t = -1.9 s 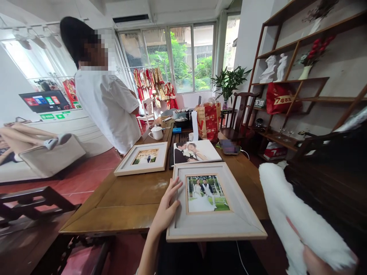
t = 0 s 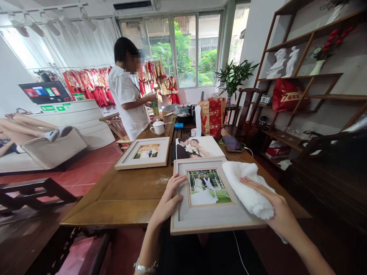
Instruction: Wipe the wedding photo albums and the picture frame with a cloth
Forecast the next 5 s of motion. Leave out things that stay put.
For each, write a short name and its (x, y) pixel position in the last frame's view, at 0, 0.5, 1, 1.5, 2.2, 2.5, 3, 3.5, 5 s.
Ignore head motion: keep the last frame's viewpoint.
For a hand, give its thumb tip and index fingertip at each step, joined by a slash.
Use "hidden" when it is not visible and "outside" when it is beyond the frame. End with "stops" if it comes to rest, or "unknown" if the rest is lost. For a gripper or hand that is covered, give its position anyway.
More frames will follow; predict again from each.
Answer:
white cloth: (248, 188) (253, 169) (227, 165) (257, 209) (232, 195) (247, 229) (223, 156) (258, 227) (212, 176)
left hand: (180, 198)/(188, 178) (182, 195)/(189, 180) (180, 195)/(189, 179) (180, 196)/(188, 177) (180, 196)/(188, 178) (180, 196)/(188, 178) (180, 196)/(188, 178) (180, 195)/(187, 178) (182, 189)/(186, 177)
right hand: (252, 200)/(241, 182) (256, 182)/(251, 164) (222, 176)/(212, 163) (265, 217)/(240, 200) (242, 211)/(216, 193) (266, 260)/(235, 229) (224, 170)/(213, 156) (286, 253)/(246, 227) (209, 195)/(194, 177)

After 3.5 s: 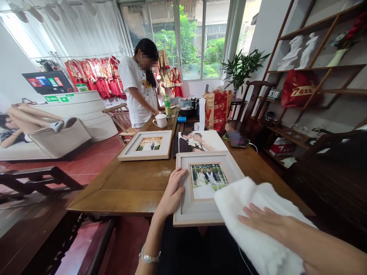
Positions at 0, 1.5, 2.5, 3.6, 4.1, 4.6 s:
white cloth: (259, 222) (214, 170) (202, 154) (239, 217) (233, 155) (256, 218)
left hand: (182, 187)/(189, 171) (183, 181)/(188, 170) (183, 188)/(194, 176) (184, 186)/(188, 169) stops
right hand: (286, 248)/(247, 220) (211, 188)/(196, 170) (210, 165)/(191, 160) (275, 238)/(221, 220) (232, 167)/(218, 153) (279, 239)/(240, 214)

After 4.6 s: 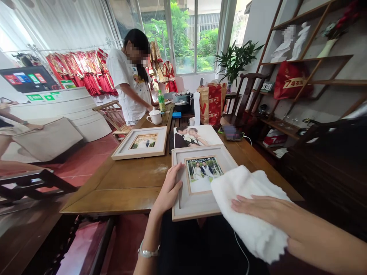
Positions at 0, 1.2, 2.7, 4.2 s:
white cloth: (251, 208) hidden (223, 150) (253, 187)

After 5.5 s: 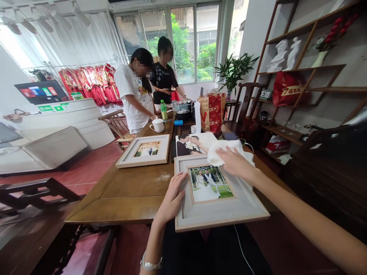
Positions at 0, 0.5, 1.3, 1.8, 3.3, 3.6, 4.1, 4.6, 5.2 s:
white cloth: (228, 154) (229, 215) (215, 169) (221, 219) (214, 219) (254, 192) (228, 153) (235, 208) (219, 160)
left hand: (182, 192)/(189, 175) (184, 190)/(189, 175) (183, 188)/(188, 175) (183, 185)/(188, 175) (181, 183)/(186, 173) (184, 193)/(188, 174) stops
right hand: (227, 167)/(214, 153) (250, 241)/(205, 215) (212, 186)/(196, 168) (251, 249)/(200, 234) (238, 252)/(192, 225) (260, 213)/(226, 192) (230, 167)/(213, 153) (245, 234)/(219, 210) (224, 173)/(210, 163)

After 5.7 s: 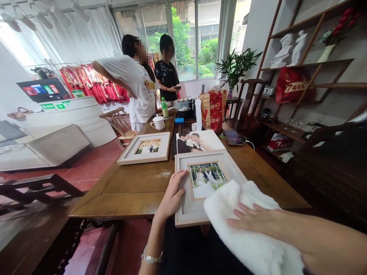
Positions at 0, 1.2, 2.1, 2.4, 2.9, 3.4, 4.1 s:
white cloth: hidden (249, 203) (239, 212) (237, 171) (214, 168) (215, 180) (219, 209)
left hand: (182, 191)/(189, 172) (182, 191)/(189, 172) (182, 190)/(189, 173) (183, 190)/(190, 173) (183, 185)/(189, 173) stops

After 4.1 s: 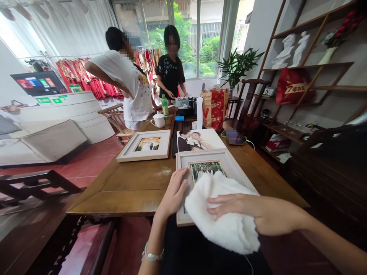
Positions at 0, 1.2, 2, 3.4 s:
white cloth: (221, 208) (225, 154) (215, 207) (254, 192)
left hand: (185, 180)/(190, 170) (183, 188)/(193, 174) (184, 178)/(190, 171) (184, 188)/(192, 172)
right hand: (250, 223)/(212, 219) (223, 162)/(208, 155) (244, 235)/(200, 213) (267, 201)/(250, 200)

